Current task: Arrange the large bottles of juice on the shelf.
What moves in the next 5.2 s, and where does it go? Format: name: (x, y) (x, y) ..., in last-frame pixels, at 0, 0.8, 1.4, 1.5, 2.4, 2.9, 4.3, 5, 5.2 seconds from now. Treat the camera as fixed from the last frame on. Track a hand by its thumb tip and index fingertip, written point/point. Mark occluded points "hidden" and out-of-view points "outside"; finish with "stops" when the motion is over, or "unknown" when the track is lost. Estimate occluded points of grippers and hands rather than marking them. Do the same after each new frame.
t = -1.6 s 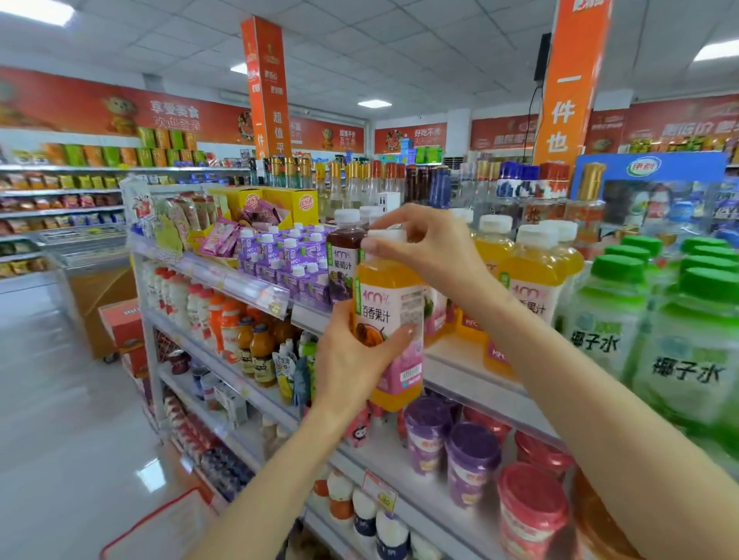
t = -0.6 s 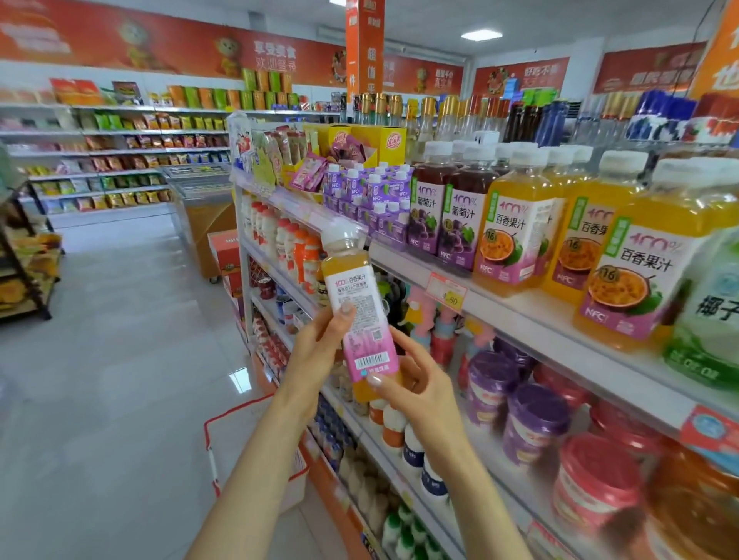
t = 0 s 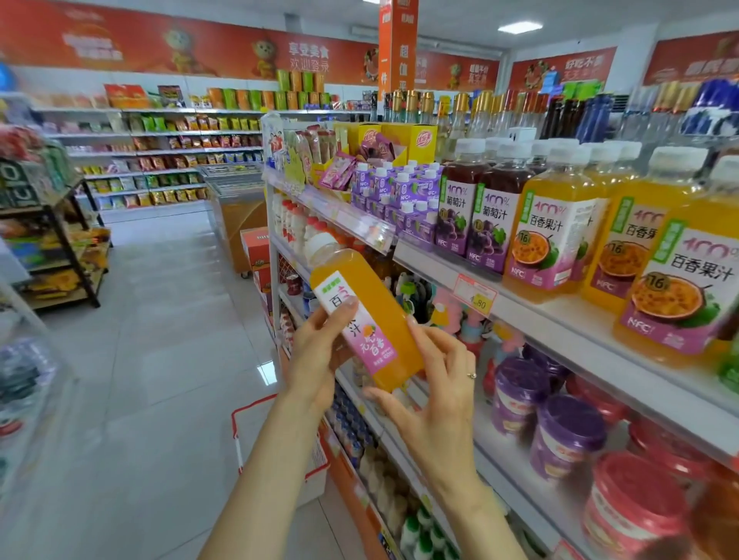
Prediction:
large passion fruit juice bottle: (364, 314) (351, 321) (350, 298) (356, 292) (353, 274) (386, 273) (614, 237) stops
left hand: (358, 304)/(359, 298) (329, 292)/(351, 300) (360, 280)/(326, 286) (367, 281)/(332, 282) (358, 282)/(336, 252) (396, 289)/(372, 233) (583, 234)/(583, 132) stops
right hand: (361, 382)/(411, 314) (369, 350)/(380, 315) (333, 357)/(382, 293) (340, 350)/(377, 290) (386, 306)/(377, 296) (382, 202)/(382, 182) (608, 168)/(603, 149) (610, 178)/(611, 161) (611, 172)/(607, 161)

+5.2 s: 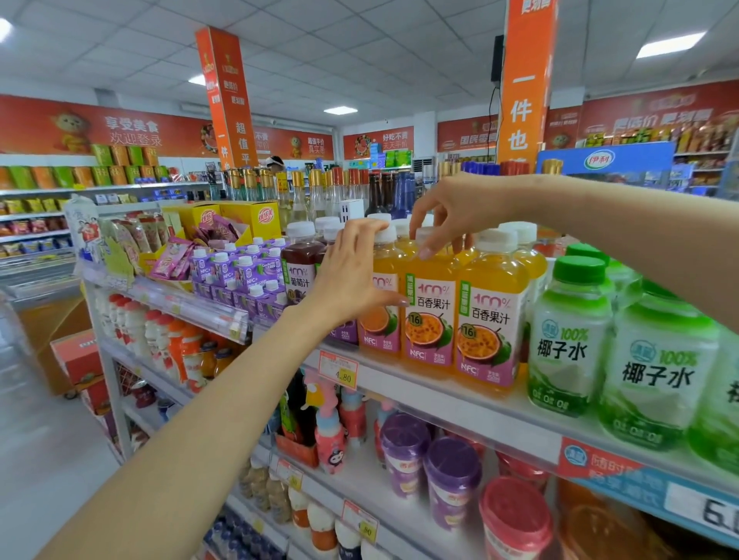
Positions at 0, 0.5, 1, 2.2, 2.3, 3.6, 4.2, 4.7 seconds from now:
large passion fruit juice bottle: (440, 295) (440, 295) hidden (240, 440) (234, 443) (230, 488) (236, 472) (162, 471)
right hand: (412, 248)/(409, 237) (441, 239)/(430, 228) unknown

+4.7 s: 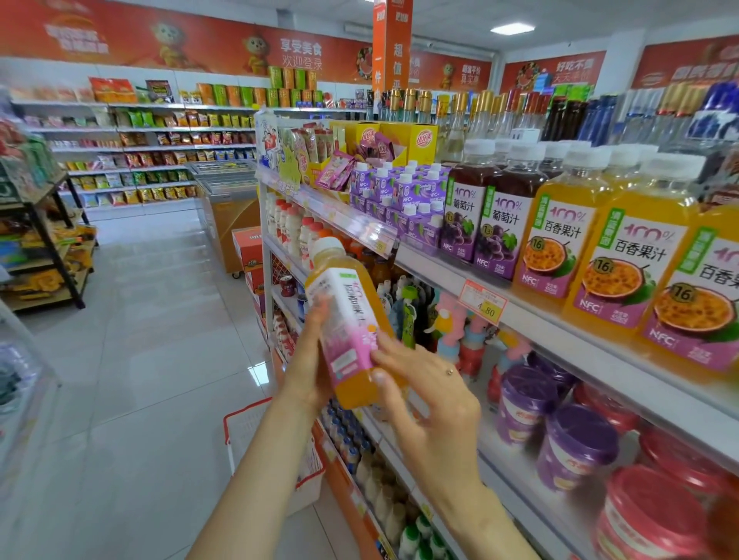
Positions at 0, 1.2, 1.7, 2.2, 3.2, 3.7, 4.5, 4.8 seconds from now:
large passion fruit juice bottle: (351, 326) (395, 308) (501, 184) hidden hidden (723, 193) outside outside
large passion fruit juice bottle: (701, 286) (701, 286) (701, 286) (701, 286) (701, 286) (701, 286) (701, 286) (721, 281)
left hand: (344, 297)/(357, 298) (425, 313)/(378, 244) (470, 297)/(456, 243) unknown
right hand: (376, 367)/(377, 341) (397, 228)/(411, 245) (482, 88)/(514, 91) unknown

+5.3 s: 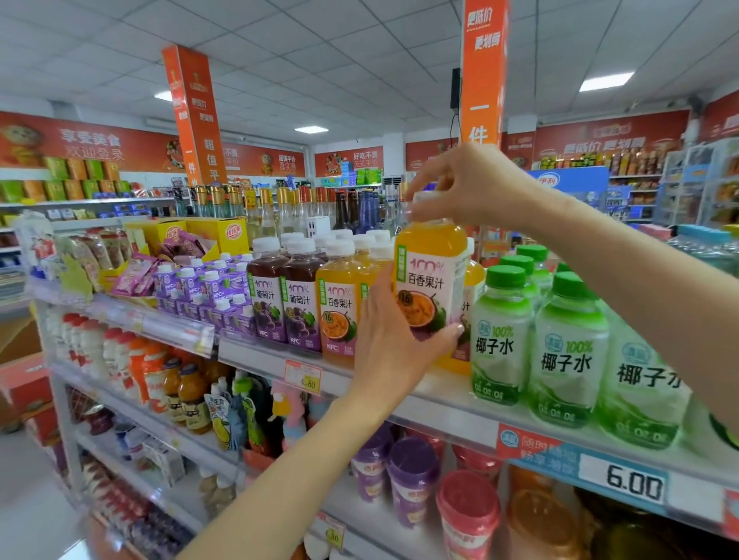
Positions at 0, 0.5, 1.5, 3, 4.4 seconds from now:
large passion fruit juice bottle: (430, 275) (336, 341) (209, 426) (256, 418) (245, 414)
left hand: (462, 324)/(395, 258) (352, 329)/(330, 312) (135, 413)/(210, 385) (251, 419)/(231, 388) (263, 403)/(214, 370)
right hand: (402, 207)/(402, 192) (350, 282)/(349, 232) (221, 536)/(226, 453) (248, 486)/(279, 421) (267, 389)/(260, 358)

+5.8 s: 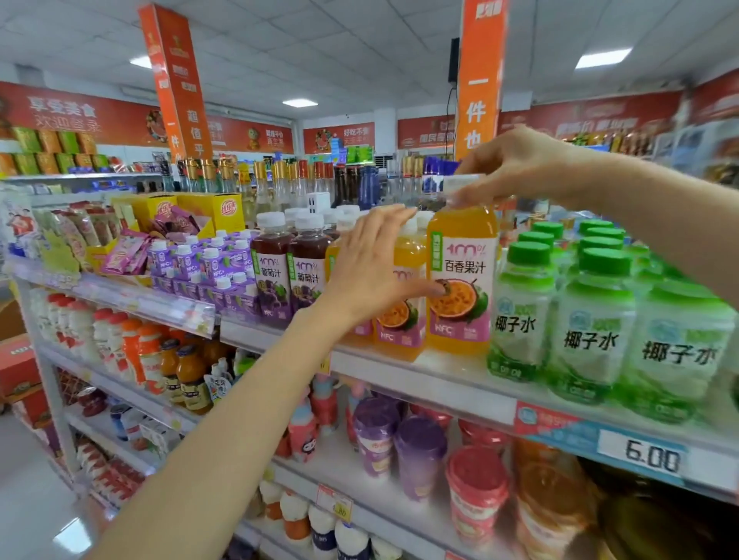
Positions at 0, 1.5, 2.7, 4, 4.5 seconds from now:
large passion fruit juice bottle: (462, 271) (462, 287) stops
large passion fruit juice bottle: (476, 275) (476, 275) (408, 78) (136, 406) (274, 373)
left hand: (446, 287)/(412, 205) (466, 293)/(433, 219) (439, 220)/(350, 137) (89, 558)/(172, 410) unknown
right hand: (444, 201)/(454, 199) (478, 206)/(458, 196) outside (189, 250)/(166, 232) (291, 232)/(271, 232)

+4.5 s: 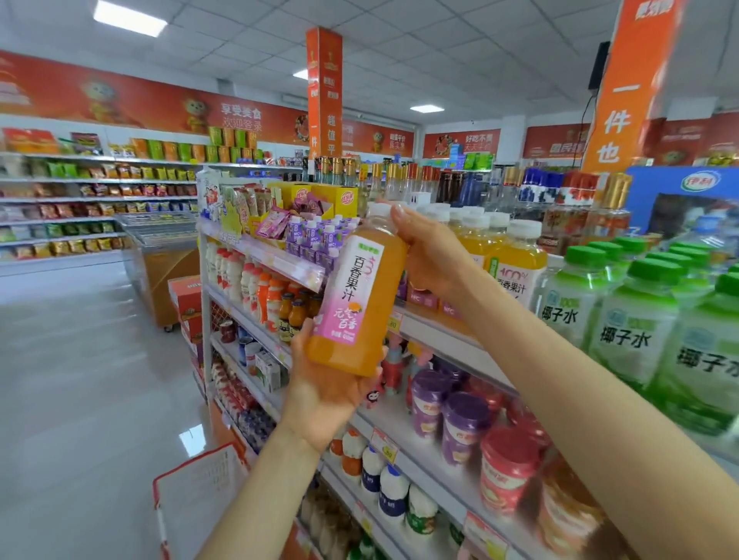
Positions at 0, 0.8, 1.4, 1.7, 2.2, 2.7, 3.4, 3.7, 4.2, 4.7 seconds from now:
large passion fruit juice bottle: (359, 294) (448, 317) (405, 311) (399, 319) (387, 333) (407, 359) (499, 350) (554, 247) (589, 156) (553, 227)
right hand: (386, 209)/(374, 209) (432, 215)/(414, 233) (398, 216)/(395, 233) (390, 217)/(398, 239) (381, 234)/(401, 261) (382, 267)/(392, 283) (488, 267)/(503, 283) (545, 160)/(556, 174) (588, 97)/(608, 89) (531, 205)/(550, 197)

